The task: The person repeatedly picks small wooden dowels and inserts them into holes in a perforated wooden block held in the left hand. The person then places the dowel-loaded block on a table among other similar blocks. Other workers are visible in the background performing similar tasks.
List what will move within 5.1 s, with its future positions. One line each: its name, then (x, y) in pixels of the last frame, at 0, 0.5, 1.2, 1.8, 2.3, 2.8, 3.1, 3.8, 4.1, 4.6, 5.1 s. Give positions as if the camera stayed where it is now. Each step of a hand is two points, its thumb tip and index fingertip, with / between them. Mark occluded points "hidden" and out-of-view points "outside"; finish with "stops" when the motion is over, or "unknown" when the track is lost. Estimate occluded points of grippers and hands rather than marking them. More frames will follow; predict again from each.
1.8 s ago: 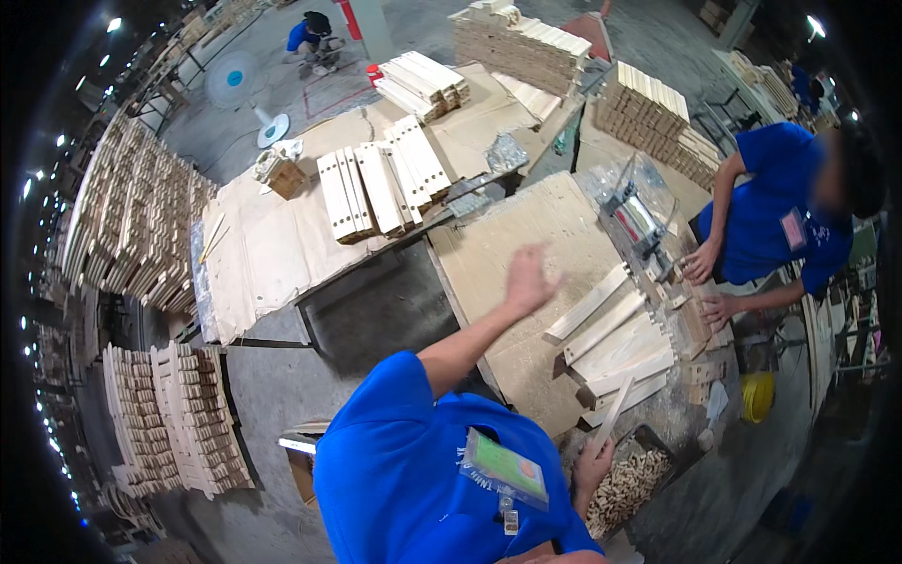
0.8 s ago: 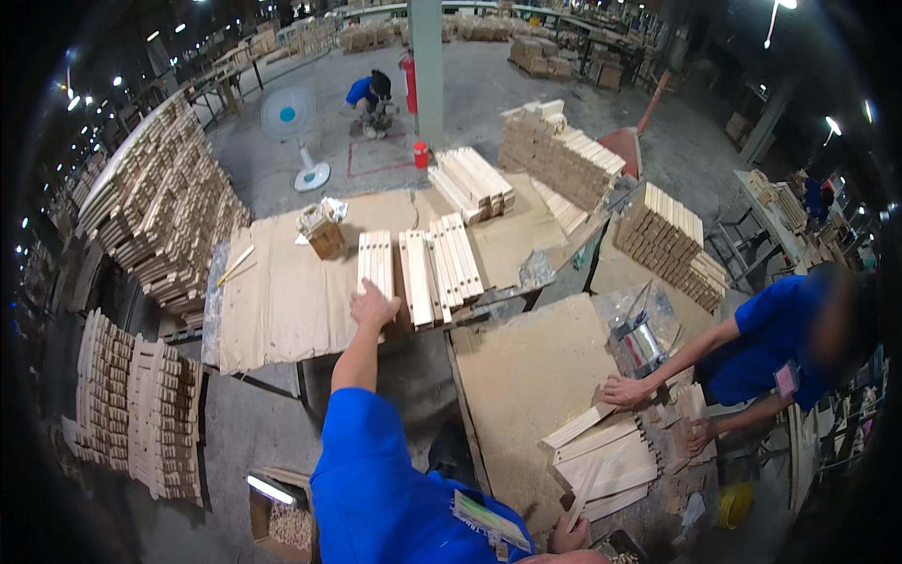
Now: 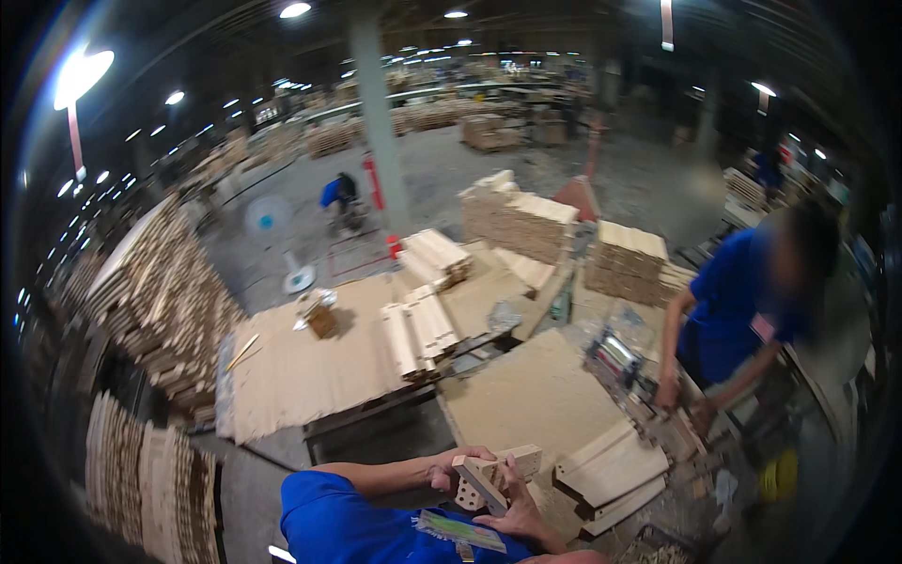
wooden striking stick: (479, 485) (535, 511) (596, 531) outside (656, 561) outside outside outside (610, 561) (611, 521) (604, 514)
bundle of drilled wooden slats: (493, 477) (595, 497) (563, 512) (567, 494) (581, 489) (582, 500) (581, 501) (564, 532) (568, 528) (562, 539) (561, 542)
left hand: (463, 474)/(504, 459) (586, 478)/(563, 502) (567, 491)/(577, 500) (553, 521)/(578, 477) (577, 510)/(606, 469) (575, 516)/(595, 507) (574, 520)/(587, 512) (530, 537)/(591, 526) (533, 536)/(595, 528) (529, 544)/(586, 535) (527, 547)/(590, 533)
right hand: (473, 518)/(500, 461) (554, 514)/(602, 497) (572, 543)/(574, 545) outside outside outside outside outside outside (589, 545)/(600, 548) (580, 552)/(595, 550)

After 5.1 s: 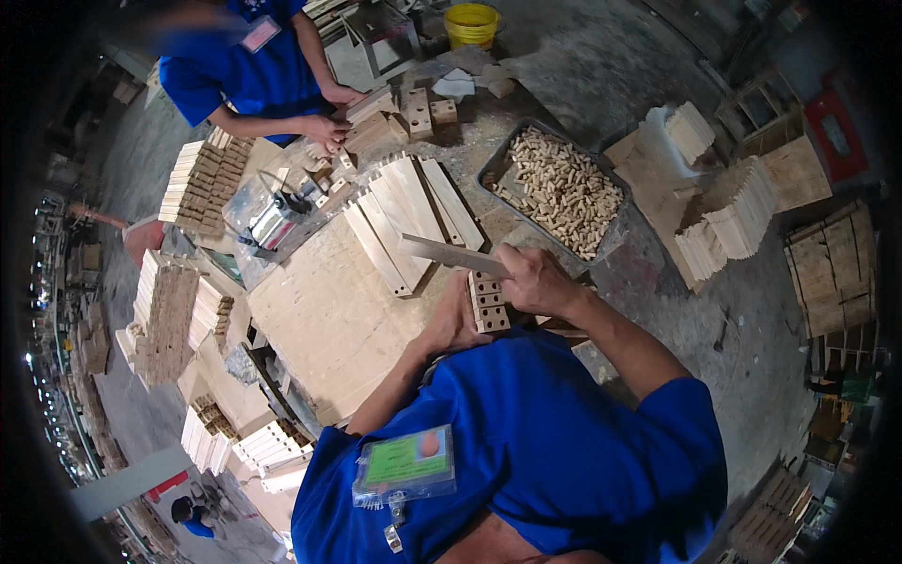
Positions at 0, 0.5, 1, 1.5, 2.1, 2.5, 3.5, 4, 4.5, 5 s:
wooden striking stick: (454, 255) (551, 186) (527, 188) (422, 243) (415, 289) (394, 216) (419, 279) (423, 225) (385, 204) (536, 177)
bundle of drilled wooden slats: (489, 300) (450, 296) (460, 292) (466, 282) (468, 287) (450, 285) (439, 299) (440, 294) (424, 303) (438, 303)
left hand: (496, 335)/(479, 263) (483, 325)/(446, 271) (486, 312)/(441, 266) (490, 302)/(446, 260) (485, 296)/(459, 265) (480, 301)/(431, 264) (471, 304)/(418, 277) (473, 307)/(424, 269) (462, 305)/(401, 288) (469, 308)/(423, 283)
right hand: (504, 279)/(504, 262) (545, 215)/(551, 223) (540, 209)/(547, 203) (457, 250)/(454, 242) (451, 259)/(446, 255) (433, 231)/(417, 213) (475, 298)/(459, 266) (436, 264)/(430, 251) (403, 255)/(398, 245) (537, 205)/(545, 207)

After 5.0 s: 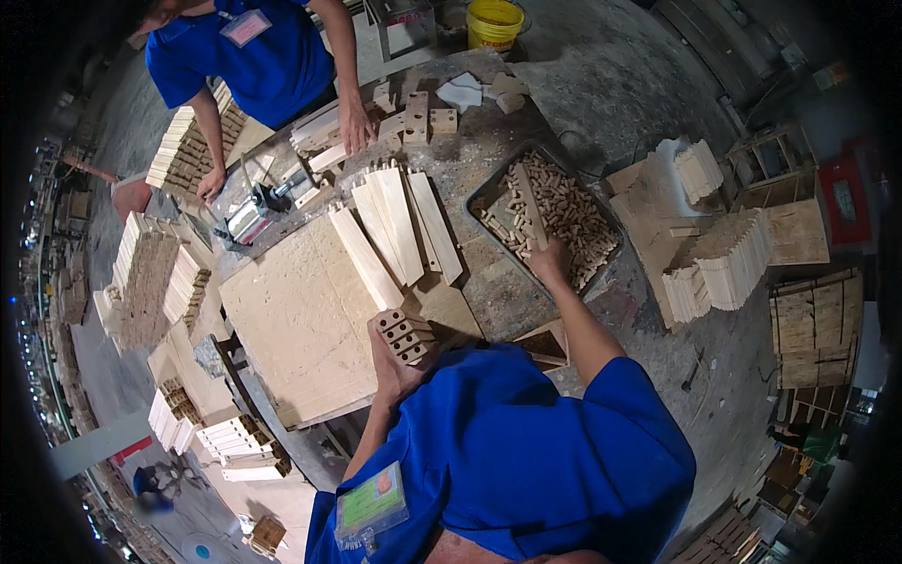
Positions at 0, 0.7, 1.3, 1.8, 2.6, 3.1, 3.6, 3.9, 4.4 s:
wooden striking stick: (531, 207) (550, 209) (398, 279) (384, 302) (366, 281) (400, 307) (385, 317) (421, 235) (389, 276)
bundle of drilled wooden slats: (404, 336) (411, 320) (419, 329) (432, 342) (417, 329) (446, 337) (450, 337) (431, 329) (418, 328)
left hand: (436, 345)/(393, 313) (431, 326)/(402, 279) (433, 341)/(414, 283) (447, 343)/(432, 290) (443, 345)/(417, 290) (464, 355)/(441, 310) (460, 346)/(444, 307) (452, 343)/(421, 300) (444, 342)/(407, 302)
right hand: (527, 238)/(535, 240) (535, 243)/(541, 242) (431, 319)/(442, 307) (435, 323)/(442, 316) (429, 313)/(426, 299) (458, 321)/(457, 313) (458, 317)/(451, 309) (453, 297)/(454, 282) (438, 310)/(450, 300)

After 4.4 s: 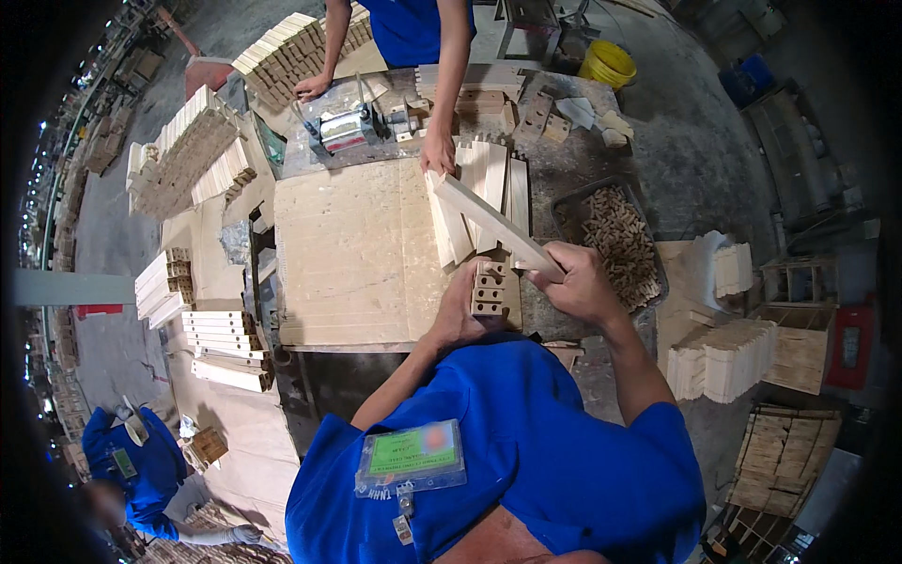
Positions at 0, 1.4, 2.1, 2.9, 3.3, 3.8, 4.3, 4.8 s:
wooden striking stick: (498, 226) (481, 249) (489, 237) (508, 228) (418, 224) (434, 214) (608, 241) (598, 219)
bundle of drilled wooden slats: (489, 289) (492, 296) (484, 296) (466, 285) (401, 254) (418, 255) (456, 241) (411, 231)
wooden slat with dowels: hidden hidden hidden hidden hidden (474, 222) (452, 235) (421, 197)
left hand: (506, 311)/(489, 261) (507, 317)/(492, 266) (507, 319)/(486, 270) (489, 302)/(464, 256) (418, 266)/(394, 236) (440, 266)/(420, 236) (481, 244)/(473, 227) (432, 244)/(416, 215)
right hand: (531, 273)/(542, 268) (508, 278)/(516, 269) (513, 280)/(516, 258) (507, 284)/(506, 273) (430, 274)/(426, 261) (434, 262)/(434, 247) (603, 262)/(609, 264) (583, 242)/(587, 243)

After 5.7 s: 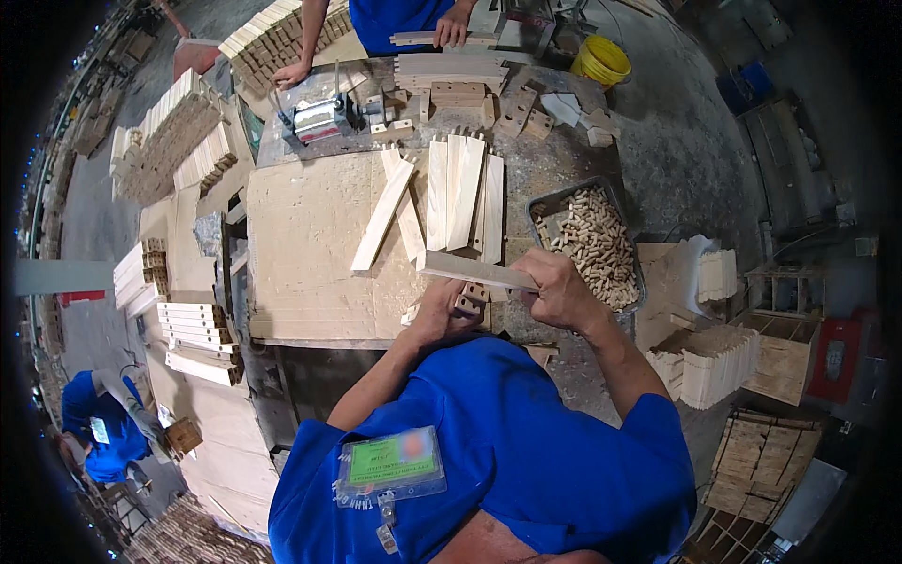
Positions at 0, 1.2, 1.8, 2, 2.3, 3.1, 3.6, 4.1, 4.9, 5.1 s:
wooden striking stick: (478, 272) (520, 216) (465, 253) (472, 235) (580, 171) (542, 213) (562, 245) (604, 245) (501, 239) (513, 237)
bundle of drilled wooden slats: (472, 298) (455, 281) (451, 286) (447, 283) (420, 277) (360, 231) (410, 281) (458, 286) (470, 291) (472, 291)
wooden slat with dowels: hidden (473, 264) (470, 269) (465, 263) (436, 253) (384, 238) (391, 226) stops
left hand: (479, 313)/(478, 282) (467, 295)/(459, 259) (464, 295)/(454, 258) (460, 291)/(448, 256) (443, 281)/(426, 251) (383, 234)/(359, 213) (433, 284)/(418, 263) (476, 288)/(470, 263) (484, 304)/(475, 285) (486, 303)/(478, 284)
right hand: (523, 287)/(513, 275) (505, 273)/(509, 264) (489, 270)/(494, 260) (482, 269)/(488, 256) (537, 272)/(539, 241) (546, 251)/(553, 235) (563, 270)/(573, 265) (580, 257)/(580, 256) (492, 283)/(493, 284) (499, 280)/(502, 278)

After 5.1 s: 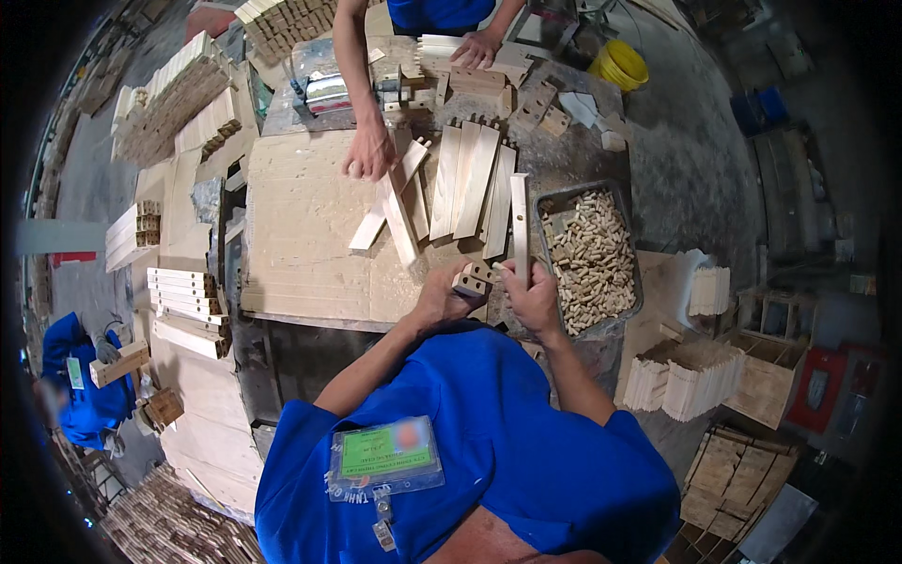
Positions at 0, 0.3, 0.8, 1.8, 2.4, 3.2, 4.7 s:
wooden striking stick: (520, 230) (464, 260) (463, 242) (493, 227) (460, 244) (676, 280) (568, 204)
bundle of drilled wooden slats: (474, 281) (479, 293) (482, 292) (470, 281) (470, 283) (406, 262) (417, 272)
wooden slat with dowels: hidden hidden hidden (476, 271) (477, 273) (414, 251) (413, 195)
left hand: (487, 294)/(480, 274) (490, 297)/(490, 273) (497, 300)/(496, 272) (484, 294)/(474, 273) (485, 296)/(476, 274) (431, 273)/(423, 257) (443, 271)/(427, 246)
right hand: (502, 272)/(505, 271) (508, 283)/(514, 279) (503, 277)/(505, 269) (490, 276)/(496, 259) (482, 277)/(489, 261) (537, 325)/(544, 314) (555, 233)/(564, 234)

